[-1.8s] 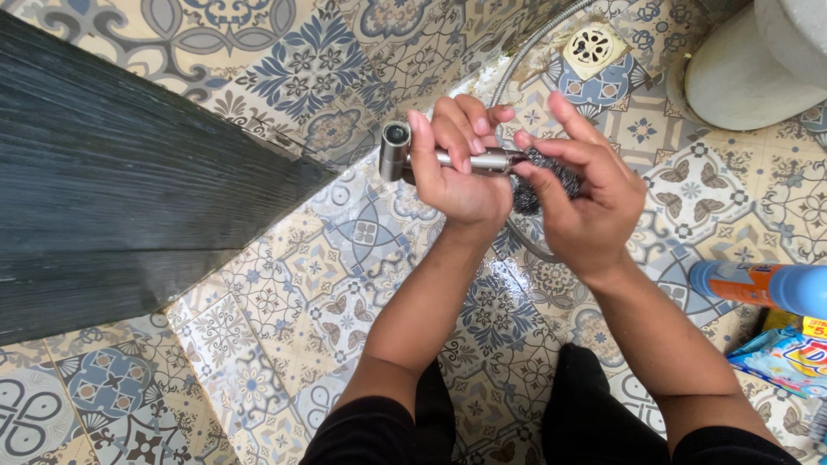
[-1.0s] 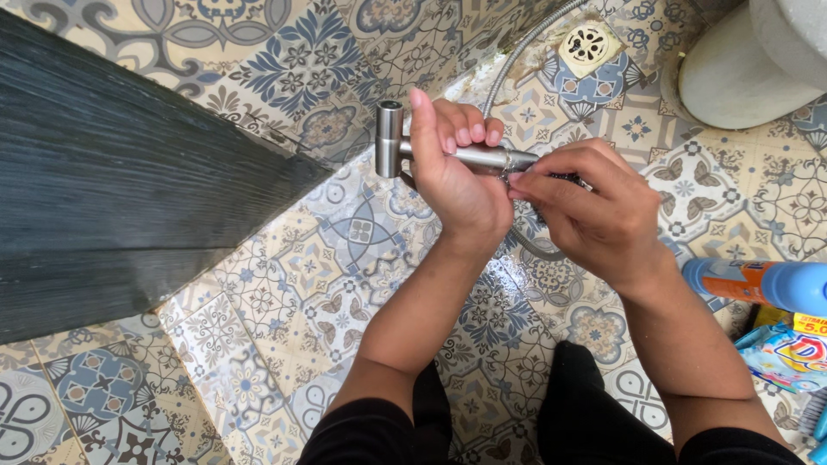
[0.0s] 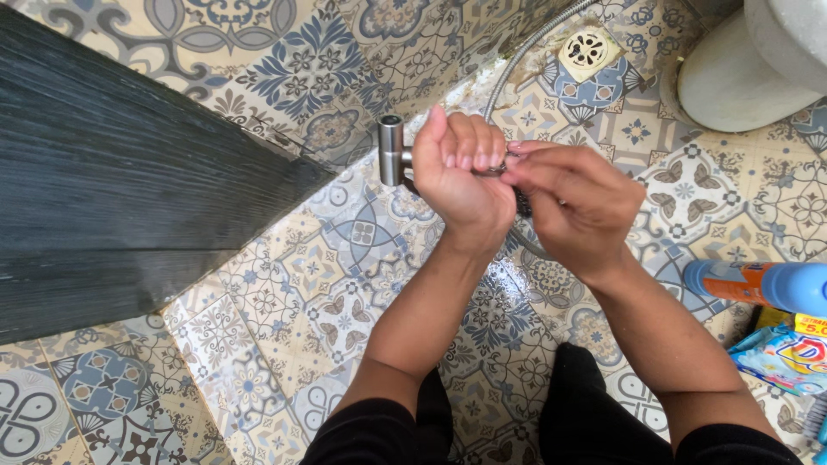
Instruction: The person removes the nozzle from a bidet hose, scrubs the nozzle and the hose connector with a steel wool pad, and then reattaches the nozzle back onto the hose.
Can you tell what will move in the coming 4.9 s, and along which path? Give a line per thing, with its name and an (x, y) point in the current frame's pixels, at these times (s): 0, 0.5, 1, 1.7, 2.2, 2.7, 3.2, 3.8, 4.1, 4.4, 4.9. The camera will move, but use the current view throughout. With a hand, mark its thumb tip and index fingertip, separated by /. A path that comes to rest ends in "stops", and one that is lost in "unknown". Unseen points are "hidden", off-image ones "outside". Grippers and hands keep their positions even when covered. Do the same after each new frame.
steel bidet spray nozzle: (437, 158) (434, 158) (439, 156) (460, 144) (453, 140) (450, 139) (433, 137) (448, 126) (441, 133) stops
steel wool pad: (525, 201) (522, 193) (541, 184) (534, 194) (528, 202) (527, 185) (515, 189) (521, 175) (515, 180) (510, 181) (526, 177)
flexible metal bidet hose: (501, 80) (507, 82) (510, 80) (511, 68) (517, 64) (506, 30) (492, 31) outside (516, 13) (515, 30) (517, 32)
left hand: (428, 105)/(443, 157) (430, 107)/(440, 162) (433, 108)/(442, 164) (455, 86)/(452, 146) (436, 83)/(441, 144) (437, 86)/(442, 142) (423, 91)/(426, 143) (437, 82)/(439, 132) (430, 88)/(433, 134) (426, 93)/(432, 141) (433, 100)/(433, 145)
right hand: (522, 167)/(511, 166) (525, 159)/(511, 163) (517, 143)/(520, 136) (530, 168)/(537, 173) (513, 167)/(527, 177) (528, 141)/(527, 147) (521, 147)/(509, 157) (518, 145)/(513, 144) (520, 147)/(509, 147) (512, 144)/(503, 152) (511, 142)/(516, 139)

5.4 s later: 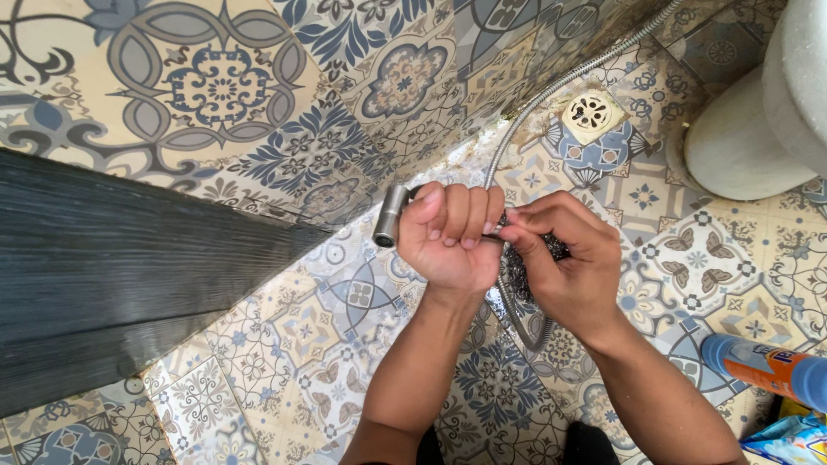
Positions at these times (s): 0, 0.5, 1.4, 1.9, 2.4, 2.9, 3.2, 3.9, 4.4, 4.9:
steel bidet spray nozzle: (439, 222) (463, 217) (443, 224) (448, 224) (444, 225) (439, 236) (439, 233) (434, 236) stops
flexible metal bidet hose: (512, 129) (511, 122) (513, 123) (503, 135) (502, 138) (498, 144) stops
left hand: (429, 194)/(432, 233) (432, 163)/(448, 198) (413, 170)/(429, 230) (397, 160)/(419, 226) (406, 171)/(435, 231) (397, 186)/(433, 242) (385, 186)/(426, 242) (386, 189)/(424, 246) stops
right hand: (507, 229)/(516, 226) (523, 248)/(527, 248) (507, 243)/(510, 236) (527, 240)/(530, 226) (516, 241)/(517, 240) (533, 247)/(512, 246) (521, 248)/(507, 249) (523, 257)/(504, 254) (529, 233)/(518, 234) (531, 237)/(509, 238)

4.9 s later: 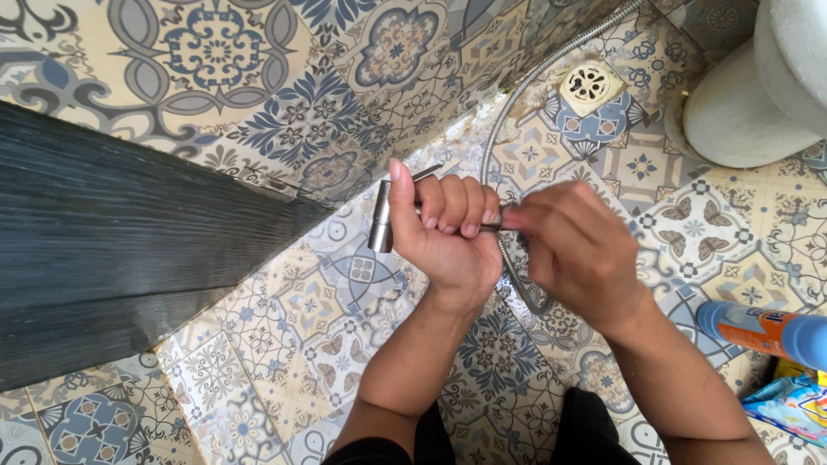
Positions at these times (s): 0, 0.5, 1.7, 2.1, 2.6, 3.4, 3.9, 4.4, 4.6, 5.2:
steel bidet spray nozzle: (437, 216) (436, 214) (455, 195) (454, 204) (448, 211) (442, 210) (439, 221) (433, 223) (432, 233) (440, 206)
steel wool pad: (523, 243) hidden hidden (533, 259) (532, 257) (529, 253) (541, 264) (534, 279) (541, 280) (538, 248)
flexible metal bidet hose: (501, 114) (504, 112) (511, 111) (512, 113) (509, 111) (508, 109) (511, 107) (515, 110) stops
left hand: (385, 168)/(428, 225) (395, 170)/(431, 228) (412, 134)/(432, 189) (439, 177)/(441, 207) (429, 176)/(438, 210) (418, 178)/(428, 216) (418, 208)/(425, 229) (411, 229)/(420, 235) (411, 243)/(418, 243) (406, 174)/(436, 211)
right hand: (535, 212)/(513, 213) (529, 221)/(514, 228) (511, 226)/(516, 221) (528, 223)/(521, 232) (531, 234)/(518, 230) (521, 213)/(507, 218) (527, 222)/(518, 217) (512, 246)/(510, 241) (515, 238)/(510, 228) (512, 217)/(518, 201)

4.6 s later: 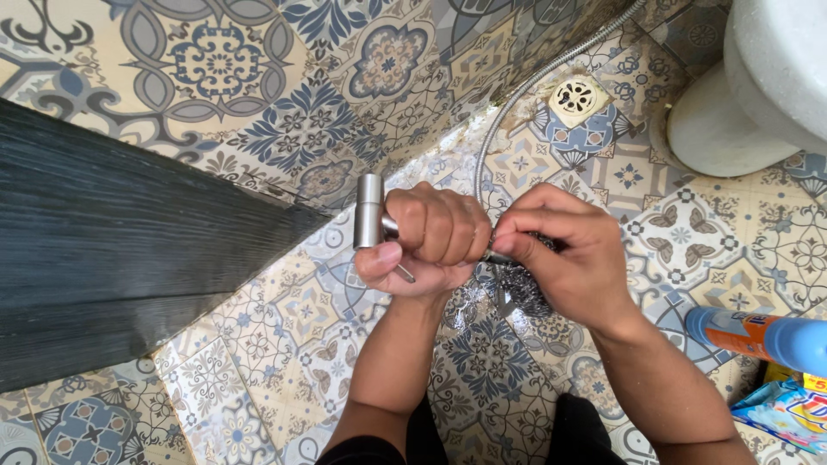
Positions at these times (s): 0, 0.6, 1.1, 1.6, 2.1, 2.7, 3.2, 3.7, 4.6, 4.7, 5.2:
steel bidet spray nozzle: (416, 235) (425, 209) (440, 177) (440, 191) (447, 183) (439, 179) (426, 187) (423, 192) (418, 197) (418, 195) (410, 206)
steel wool pad: (525, 282) (521, 250) (512, 229) (523, 246) (517, 232) (538, 271) (509, 254) (500, 244) (491, 248) (488, 249) (497, 281)
flexible metal bidet hose: (498, 119) (500, 115) (498, 111) (498, 114) (499, 112) (497, 91) (480, 110) (476, 113) (479, 113) (480, 114) (626, 48)
left hand: (395, 245)/(403, 245) (390, 178)/(421, 214) (404, 135)/(433, 160) (422, 136)/(433, 195) (411, 131)/(434, 166) (434, 163)/(473, 125) (410, 140)/(423, 199) (417, 144)/(430, 203) (397, 150)/(419, 199) (397, 149)/(418, 199) (387, 138)/(417, 193)
right hand: (498, 241)/(494, 231) (496, 221)/(501, 205) (481, 217)/(499, 194) (491, 234)/(492, 213) (486, 217)/(499, 203) (497, 238)/(490, 218) (483, 236)/(486, 207) (474, 234)/(491, 216) (485, 215)/(487, 210) (480, 221)/(482, 216) (493, 245)/(490, 234)

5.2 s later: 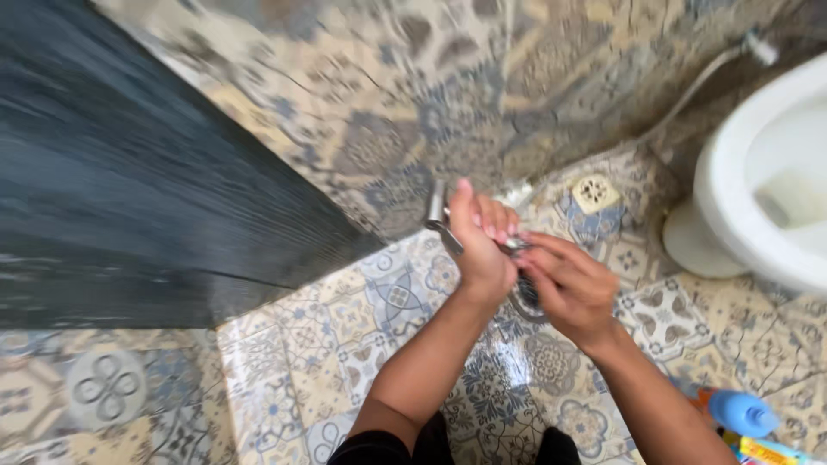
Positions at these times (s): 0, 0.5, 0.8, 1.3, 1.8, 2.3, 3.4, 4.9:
steel bidet spray nozzle: (468, 226) (519, 171) hidden hidden hidden hidden (158, 163) (118, 98)
steel wool pad: (526, 282) (628, 373) hidden hidden hidden hidden (178, 115) (450, 142)
flexible metal bidet hose: (620, 145) outside hidden hidden hidden hidden hidden hidden
left hand: (457, 178)/(473, 217) (577, 97)/(558, 200) unknown
right hand: (524, 257)/(524, 250) (598, 309)/(615, 288) unknown

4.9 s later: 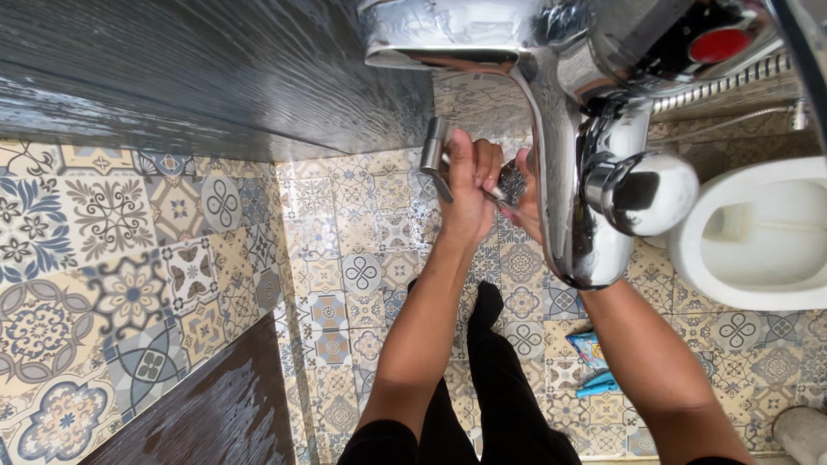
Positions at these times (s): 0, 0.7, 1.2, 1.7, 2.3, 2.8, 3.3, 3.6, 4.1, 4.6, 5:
steel bidet spray nozzle: (459, 171) (454, 172) (442, 170) (454, 178) (464, 169) (428, 164) (434, 152) (471, 180) (470, 174) (494, 176) (500, 174)
steel wool pad: (513, 183) (516, 190) (505, 197) (515, 180) (488, 181) (466, 183) (516, 191) (540, 210) (552, 228) (557, 248) (557, 248)
flexible metal bidet hose: (698, 132) (708, 131) (720, 126) (715, 134) (670, 150) (644, 160) (637, 160) (609, 166) (606, 171) (593, 181) (651, 200)
left hand: (459, 133)/(469, 167) (442, 134)/(459, 171) (430, 129)/(450, 176) (463, 142)/(469, 189) (454, 150)/(479, 169) (434, 170)/(462, 164) (466, 172)/(476, 162) (471, 163)/(479, 174) (468, 157)/(474, 169) (481, 163)/(501, 169) (493, 184)/(494, 154)
right hand: (527, 186)/(529, 155) (506, 182)/(521, 151) (486, 209)/(493, 188) (511, 177)/(516, 157) (495, 193)/(504, 168) (476, 153)/(472, 159) (474, 190)/(475, 171) (552, 201)/(540, 188) (574, 224)/(558, 228) (527, 226)/(528, 212) (496, 194)/(503, 175)

